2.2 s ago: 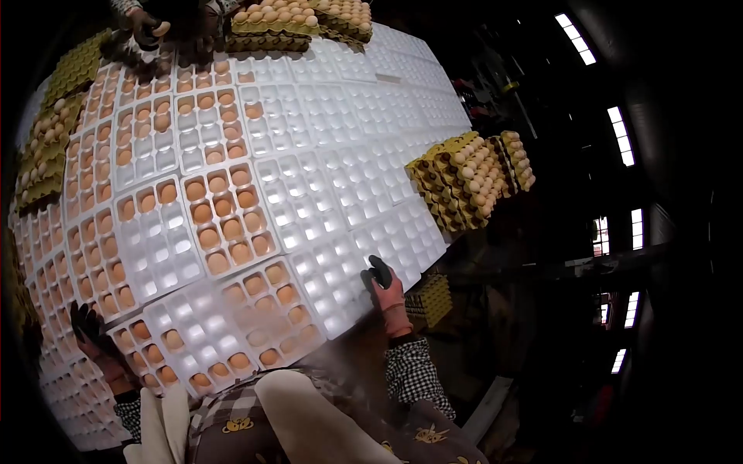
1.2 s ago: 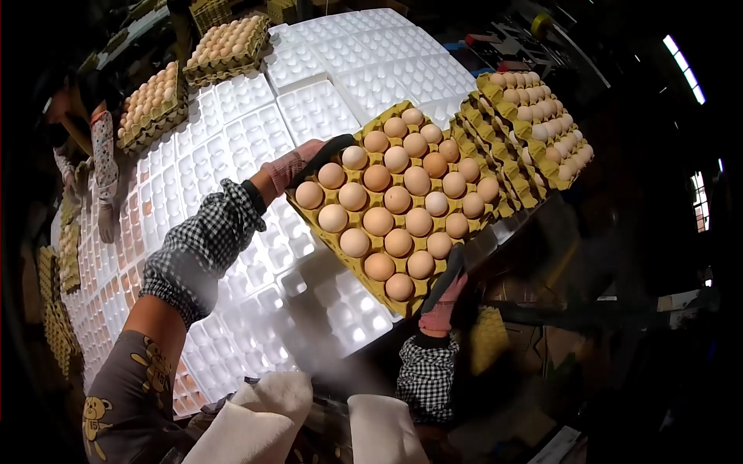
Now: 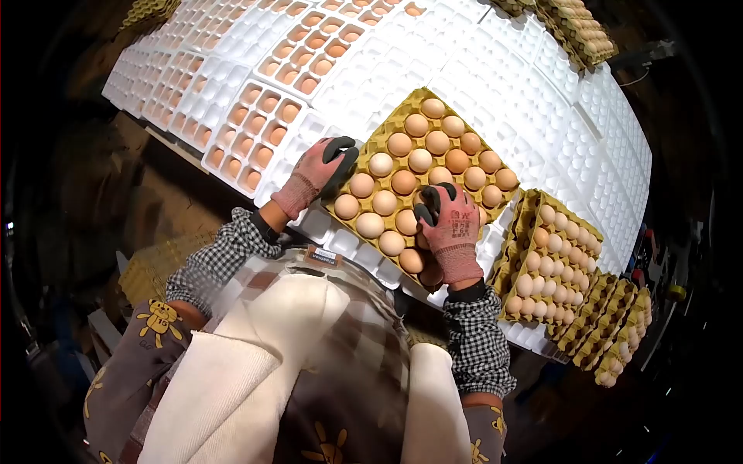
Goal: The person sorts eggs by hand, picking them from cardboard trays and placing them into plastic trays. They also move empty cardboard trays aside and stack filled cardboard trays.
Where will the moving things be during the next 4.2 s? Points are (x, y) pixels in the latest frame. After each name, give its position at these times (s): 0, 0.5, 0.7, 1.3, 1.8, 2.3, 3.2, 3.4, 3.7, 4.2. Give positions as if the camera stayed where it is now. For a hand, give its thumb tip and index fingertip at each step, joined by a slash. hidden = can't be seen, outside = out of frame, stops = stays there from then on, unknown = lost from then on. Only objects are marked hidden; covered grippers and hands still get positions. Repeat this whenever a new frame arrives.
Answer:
pale egg: (346, 153) (387, 159) (261, 84) hidden hidden hidden hidden hidden hidden hidden
handful of eggs: hidden hidden hidden hidden hidden (328, 176) (294, 150) (197, 108) (190, 104) (189, 103)
handful of eggs: hidden hidden hidden hidden (441, 174) (400, 246) (399, 194) (271, 150) (213, 88) (222, 65)
left hand: (348, 153)/(350, 149) (368, 164)/(377, 141) (254, 90)/(262, 79) outside (251, 29)/(262, 27) (324, 197)/(341, 168) (287, 161)/(296, 127) (203, 121)/(198, 103) (197, 108)/(197, 92) (192, 113)/(187, 94)
right hand: (420, 217)/(431, 190) (407, 199)/(410, 174) (387, 190)/(399, 167) (397, 170)/(418, 173) (424, 186)/(448, 179) (405, 243)/(410, 227) (384, 194)/(401, 175) (267, 153)/(280, 136) (212, 103)/(219, 78) (211, 82)/(216, 60)

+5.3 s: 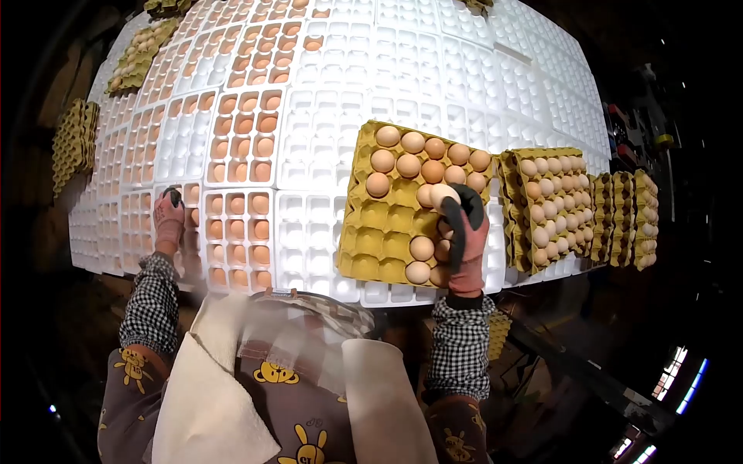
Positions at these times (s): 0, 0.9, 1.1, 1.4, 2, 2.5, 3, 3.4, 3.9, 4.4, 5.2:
handful of eggs: (382, 160) (386, 136) (369, 140) (340, 147) (156, 199) (169, 173) hidden hidden hidden hidden hidden
handful of eggs: (442, 197) (414, 159) (453, 165) (425, 183) (201, 193) (186, 158) hidden hidden hidden hidden hidden
handful of eggs: hidden hidden hidden hidden hidden hidden hidden hidden (449, 252) (447, 230) (196, 172)
handful of eggs: hidden hidden hidden hidden hidden hidden hidden hidden (515, 293) (495, 251) (362, 247)
left hand: (179, 201)/(173, 191) (381, 146)/(389, 119) (381, 144)/(387, 129) (339, 163)/(338, 141) (160, 201)/(157, 188) (172, 183)/(166, 165) (180, 170)/(180, 156) (409, 259)/(426, 233) (438, 274)/(445, 253) (441, 260)/(449, 251) (206, 174)/(200, 163)
right hand: (442, 202)/(448, 187) (415, 176)/(416, 149) (479, 153)/(442, 140) (454, 183)/(409, 176) (199, 199)/(205, 181) (185, 167)/(183, 144) (246, 215)/(254, 181) (448, 295)/(459, 272) (521, 283)/(511, 266) (483, 266)/(492, 239) (381, 244)/(358, 222)

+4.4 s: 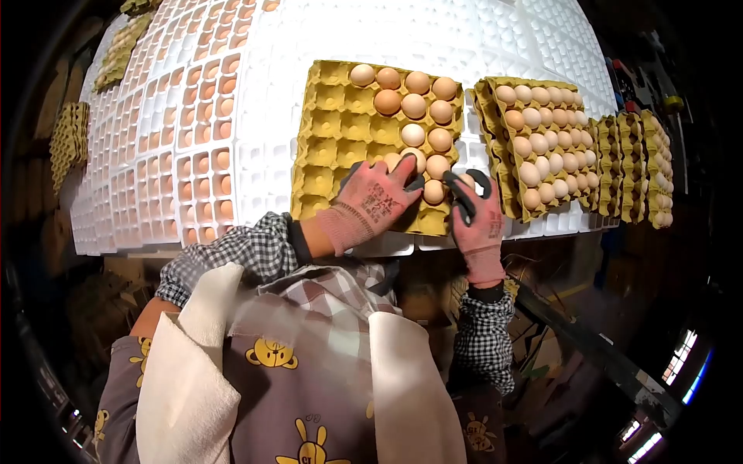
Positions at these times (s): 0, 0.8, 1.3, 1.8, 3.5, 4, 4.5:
handful of eggs: (404, 162) (157, 137) (134, 117) (141, 110) hidden hidden hidden
handful of eggs: (466, 186) (297, 182) (149, 103) (175, 62) hidden hidden hidden
handful of eggs: hidden hidden hidden hidden (412, 64) (339, 53) (151, 65)
handful of eggs: hidden hidden hidden hidden (474, 86) (439, 62) (303, 89)
left hand: (400, 197)/(411, 188) (164, 137)/(161, 129) (141, 121)/(138, 109) (146, 117)/(140, 105) (405, 81)/(413, 62) (328, 55)/(348, 44) (161, 68)/(150, 62)
right hand: (453, 204)/(460, 170) (310, 174)/(294, 158) (146, 111)/(153, 93) (166, 60)/(171, 52) (466, 92)/(469, 68) (475, 57)/(436, 45) (332, 89)/(311, 85)

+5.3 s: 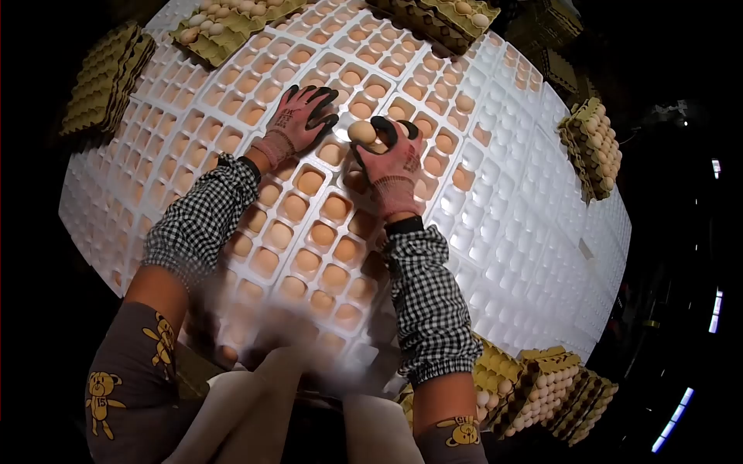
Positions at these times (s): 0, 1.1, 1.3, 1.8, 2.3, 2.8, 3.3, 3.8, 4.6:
yellow cardboard egg tray: (488, 377) (488, 377) (488, 377) (451, 395) (260, 333) (245, 312) stops
yellow cardboard egg tray: hidden hidden hidden (448, 387) (267, 322) hidden hidden hidden hidden
handful of eggs: (371, 135) (484, 192) stops
handful of eggs: hidden hidden hidden (475, 406) (475, 406) (287, 300) (275, 303) (272, 338) (373, 345)
handful of eggs: hidden hidden hidden (494, 407) (494, 407) (332, 337) (344, 326) (377, 346) (426, 338)
left hand: (324, 124)/(331, 100) (327, 140)/(338, 117) (344, 186)/(359, 158) (427, 395)/(420, 368) (190, 320)/(189, 293) (237, 372)/(238, 350) (256, 353)/(251, 323) (256, 351)/(290, 357) (380, 364)/(386, 342)
right hand: (360, 151)/(380, 130) (487, 211)/(504, 190) (530, 335)/(545, 322) (487, 419)/(494, 405) (342, 383)/(337, 358) (287, 384)/(296, 368) (325, 364)/(329, 339) (390, 369)/(371, 348) (429, 341)/(452, 325)

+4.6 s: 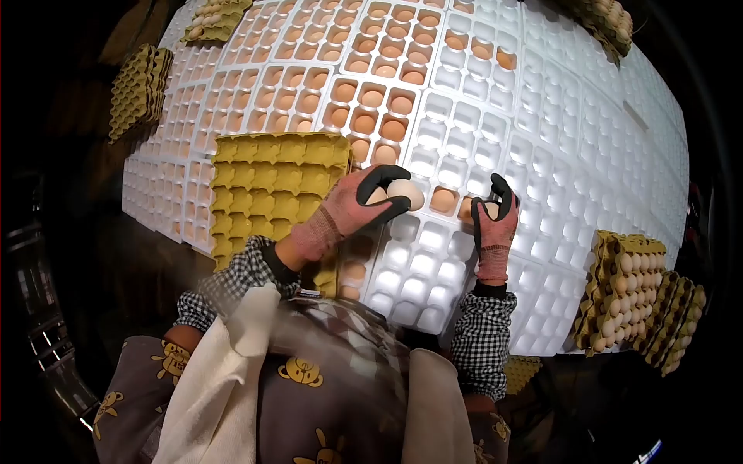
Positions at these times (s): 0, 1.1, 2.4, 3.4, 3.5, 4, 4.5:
yellow cardboard egg tray: (279, 203) (234, 176) (172, 160) stops
handful of eggs: (395, 195) (404, 183) hidden hidden hidden hidden hidden
handful of eggs: (474, 209) (444, 199) stops
handful of eggs: hidden hidden (287, 223) (458, 134) (442, 131) (434, 107) hidden
handful of eggs: hidden hidden (333, 243) (495, 181) (500, 156) (486, 122) hidden
left hand: (395, 201)/(402, 180) (219, 267)/(209, 234) (290, 261)/(304, 237) (445, 154)/(454, 130) (435, 142)/(444, 121) (437, 143)/(446, 114) (292, 232)/(290, 197)
right hand: (473, 203)/(492, 179) (439, 213)/(449, 194) (333, 266)/(336, 238) (481, 171)/(496, 148) (489, 152)/(507, 130) (479, 127)/(492, 102) (325, 233)/(324, 202)

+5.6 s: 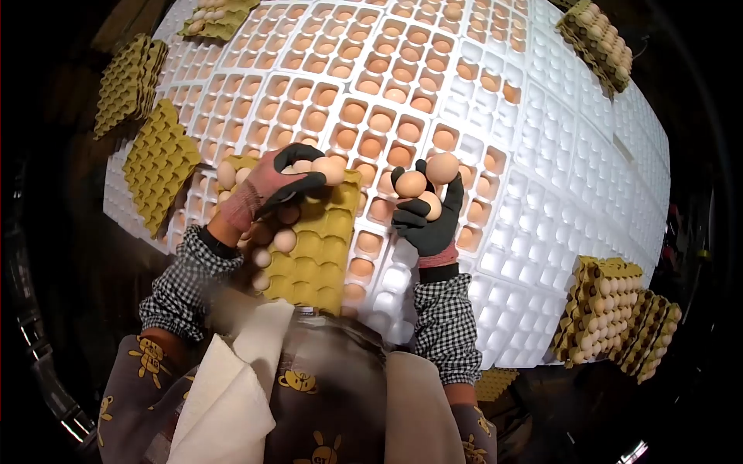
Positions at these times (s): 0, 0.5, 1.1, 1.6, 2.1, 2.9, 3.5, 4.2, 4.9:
handful of eggs: (316, 172) (480, 113) (452, 107) hidden hidden hidden hidden hidden hidden
handful of eggs: (426, 186) (503, 147) (484, 95) hidden hidden hidden hidden hidden hidden
handful of eggs: hidden hidden hidden (220, 168) (224, 199) (223, 198) (317, 294) (389, 301) hidden
handful of eggs: hidden hidden hidden (276, 188) (271, 167) (289, 183) (394, 306) (430, 285) (359, 303)
brown egg: hidden hidden hidden (241, 273) (241, 273) (241, 273) (241, 273) (241, 273) (204, 269)
left hand: (324, 183)/(323, 162) (473, 126)/(482, 103) (447, 141)/(456, 113) (222, 177)/(214, 158) (222, 207)/(222, 182) (213, 218)/(224, 193) (311, 300)/(318, 278) (379, 325)/(387, 302) (214, 286)/(208, 258)
right hand: (442, 182)/(419, 165) (491, 144)/(503, 124) (472, 100)/(482, 79) (276, 194)/(275, 160) (262, 176)/(266, 161) (293, 194)/(298, 165) (415, 288)/(391, 273) (434, 295)/(448, 276) (259, 294)/(259, 274)

